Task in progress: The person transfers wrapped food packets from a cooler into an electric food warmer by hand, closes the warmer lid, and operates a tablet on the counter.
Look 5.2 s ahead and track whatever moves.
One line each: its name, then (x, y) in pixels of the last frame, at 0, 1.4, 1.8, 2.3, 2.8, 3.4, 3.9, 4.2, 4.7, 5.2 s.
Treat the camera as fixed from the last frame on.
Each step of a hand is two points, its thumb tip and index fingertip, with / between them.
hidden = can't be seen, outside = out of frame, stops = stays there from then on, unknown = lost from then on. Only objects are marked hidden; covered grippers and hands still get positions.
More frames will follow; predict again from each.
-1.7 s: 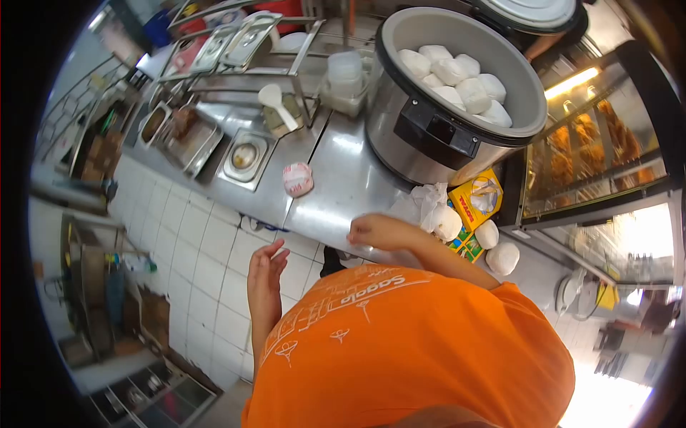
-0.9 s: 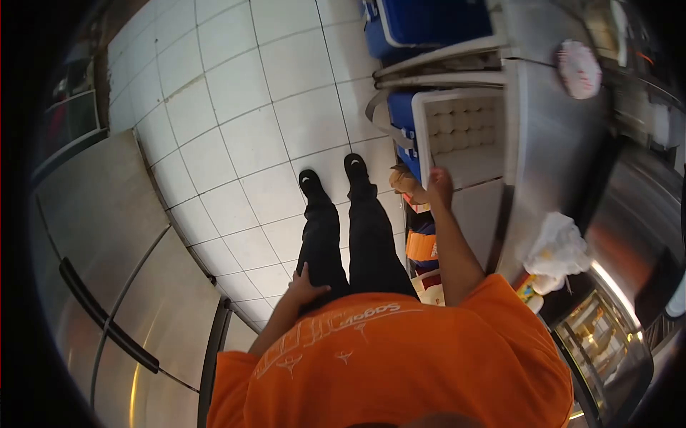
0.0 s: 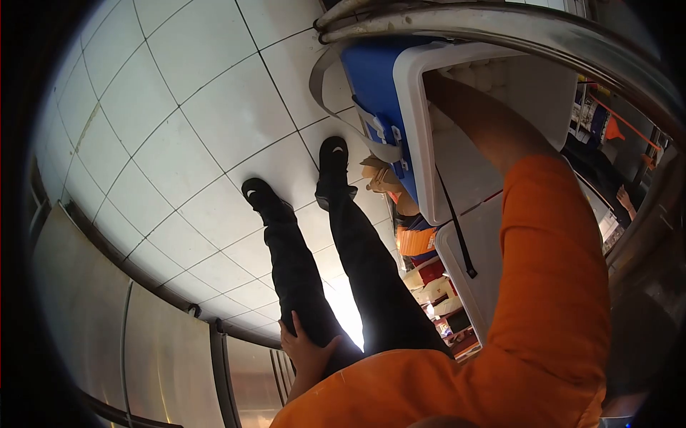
white wrapped rice packet: hidden hidden (463, 94) (369, 195) (339, 229) (348, 221) (344, 226) (341, 229) (297, 411) hidden
white wrapped rice packet: hidden hidden (491, 93) (365, 246) (319, 265) (325, 259) (320, 265) (318, 269) (274, 427) hidden
left hand: (338, 339)/(290, 312) (330, 329)/(293, 308) (328, 314)/(298, 288) (383, 304)/(345, 183) (319, 302)/(310, 215) (323, 293)/(318, 208) unknown
right hand: (404, 78)/(397, 63) (422, 118)/(397, 89) (470, 97)/(460, 74) (443, 230)/(396, 176) (413, 48)/(443, 34) (437, 91)/(459, 79) (425, 97)/(450, 78) (398, 90)/(437, 66) (534, 194)/(503, 151) unknown

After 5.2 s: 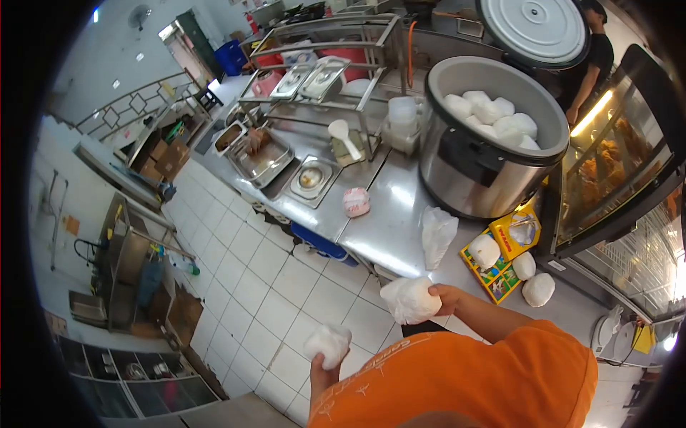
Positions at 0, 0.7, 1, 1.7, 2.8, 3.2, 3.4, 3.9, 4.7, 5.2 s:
white wrapped rice packet: (417, 301) (410, 218) (385, 197) (519, 90) (490, 137) stops
white wrapped rice packet: (396, 296) (388, 228) (380, 193) (373, 206) (379, 201) (389, 165) (421, 116) (519, 148) (504, 124) (504, 124)
white wrapped rice packet: (336, 338) (384, 211) (384, 181) (383, 183) (387, 179) (392, 147) (390, 150) (372, 157) (396, 137) (530, 127)
white wrapped rice packet: (325, 348) (403, 219) (403, 191) (399, 203) (401, 200) (411, 169) (406, 176) (388, 179) (397, 173) (404, 167)
left hand: (319, 355)/(327, 334) (380, 212)/(398, 219) (376, 177)/(402, 192) (369, 172)/(391, 190) (377, 167)/(400, 184) (384, 142)/(408, 155) (381, 142)/(404, 154) (364, 148)/(385, 160) (388, 150)/(414, 150) (391, 145)/(412, 147)
right hand: (430, 288)/(401, 291) (416, 213)/(396, 214) (385, 212)/(388, 189) (527, 92)/(529, 84) (388, 157)/(394, 147) (378, 174)/(394, 143) (409, 128)/(420, 89) (523, 149)/(520, 139) (391, 140)/(385, 123) (530, 132)/(527, 120)

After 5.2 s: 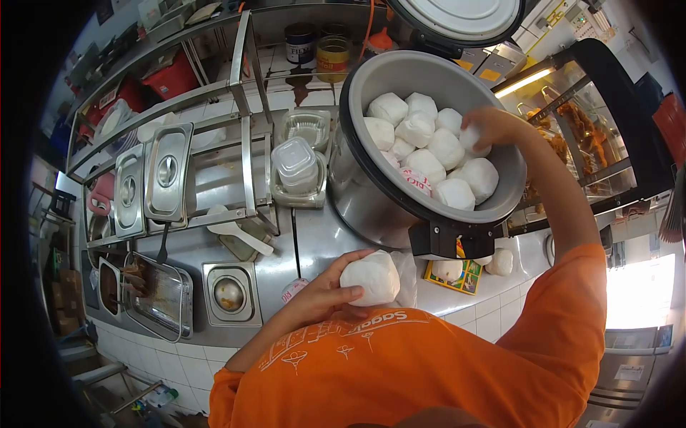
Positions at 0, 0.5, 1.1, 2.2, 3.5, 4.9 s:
white wrapped rice packet: (370, 279) (357, 263) (449, 85) (428, 210) hidden hidden
left hand: (365, 291)/(370, 254) (352, 278)/(350, 234) (312, 274)/(348, 209) (285, 397)/(290, 355) (403, 363)/(406, 359) (407, 354)/(411, 351)
right hand: (480, 149)/(469, 129) (458, 115)/(450, 100) (441, 99)/(439, 70) (456, 331)/(444, 332) (362, 276)/(357, 273) (369, 264)/(353, 262)

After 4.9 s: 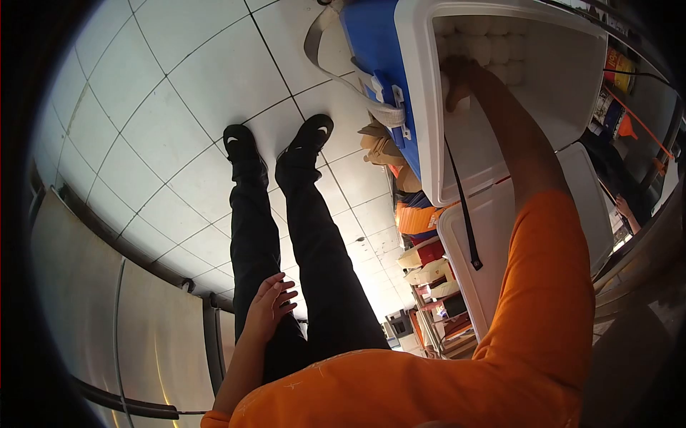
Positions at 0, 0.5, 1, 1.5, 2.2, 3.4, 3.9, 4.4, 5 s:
white wrapped rice packet: hidden (478, 183) (385, 201) (346, 198) (326, 194) (303, 169) (198, 310) hidden hidden
white wrapped rice packet: hidden (539, 201) (406, 252) (364, 254) (347, 245) (320, 216) (225, 355) hidden hidden
left hand: (278, 284)/(284, 277) (392, 318)/(356, 197) (413, 303)/(372, 192) (358, 275)/(331, 163) (349, 273)/(301, 166) (338, 261)/(282, 168) (260, 405)/(181, 292) unknown
right hand: (457, 105)/(441, 64) (495, 265)/(430, 172) (428, 244)/(403, 179) (471, 24)/(485, 19) (492, 42)/(493, 38) (436, 56)/(466, 30) (566, 112)/(542, 69) unknown

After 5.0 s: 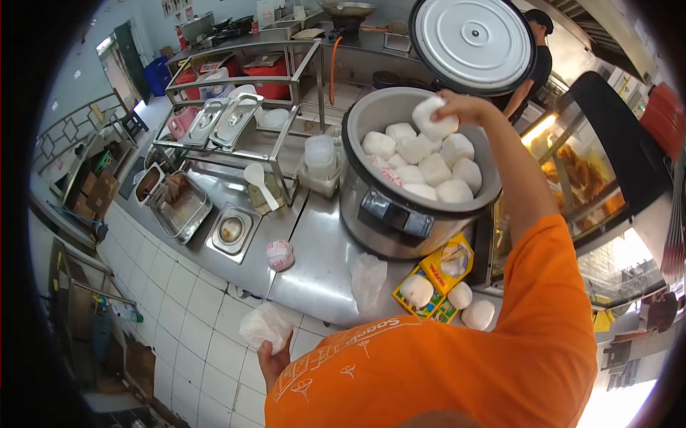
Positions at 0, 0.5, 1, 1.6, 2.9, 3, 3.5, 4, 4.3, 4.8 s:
white wrapped rice packet: (273, 321) (278, 304) (282, 303) (287, 287) (341, 237) (337, 232) (346, 209) (375, 138) (372, 137) (372, 133)
white wrapped rice packet: (263, 331) (267, 312) (271, 310) (275, 293) (396, 125) (394, 125) (398, 120) stops
white wrapped rice packet: (439, 128) (433, 131) (427, 133) (403, 164) (417, 171) stops
left hand: (266, 343)/(263, 320) (267, 323)/(269, 305) (272, 319)/(273, 301) (277, 304)/(277, 285) (333, 244)/(338, 227) (330, 241)/(333, 223) (337, 223)/(339, 198) (285, 230)/(312, 208) (276, 242)/(302, 223) (254, 267)/(280, 244)
right hand: (434, 118)/(432, 101) (439, 121)/(426, 108) (434, 149)/(421, 123) (406, 175)/(398, 158) (404, 131)/(392, 121) (405, 129)/(393, 122) (366, 232)/(328, 204) (379, 152)/(369, 128) (377, 157)/(376, 134) (377, 152)/(377, 122)

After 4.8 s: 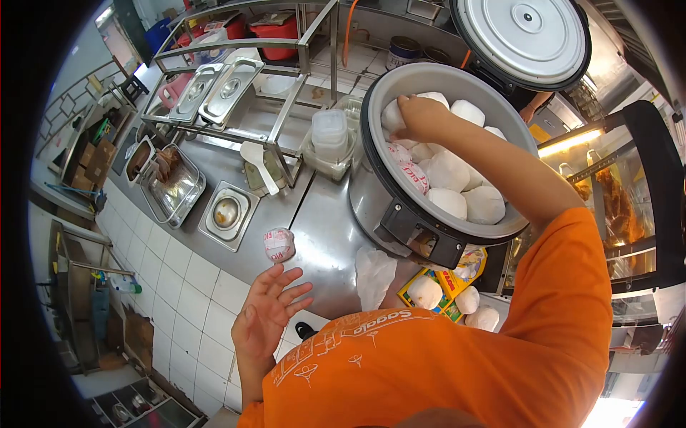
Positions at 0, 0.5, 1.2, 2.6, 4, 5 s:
red-printed wrapped rice packet: (280, 244) (280, 244) (318, 185) (393, 145) stops
left hand: (248, 308)/(278, 265) (271, 251)/(252, 251) (314, 186)/(318, 171) (296, 209)/(306, 192) (281, 225)/(293, 207) (273, 238)/(286, 220)
right hand: (400, 141)/(403, 102) (406, 128)/(404, 88) (429, 183)/(407, 120) (394, 130)/(392, 131) (401, 107)/(408, 106) (433, 113)/(425, 101)

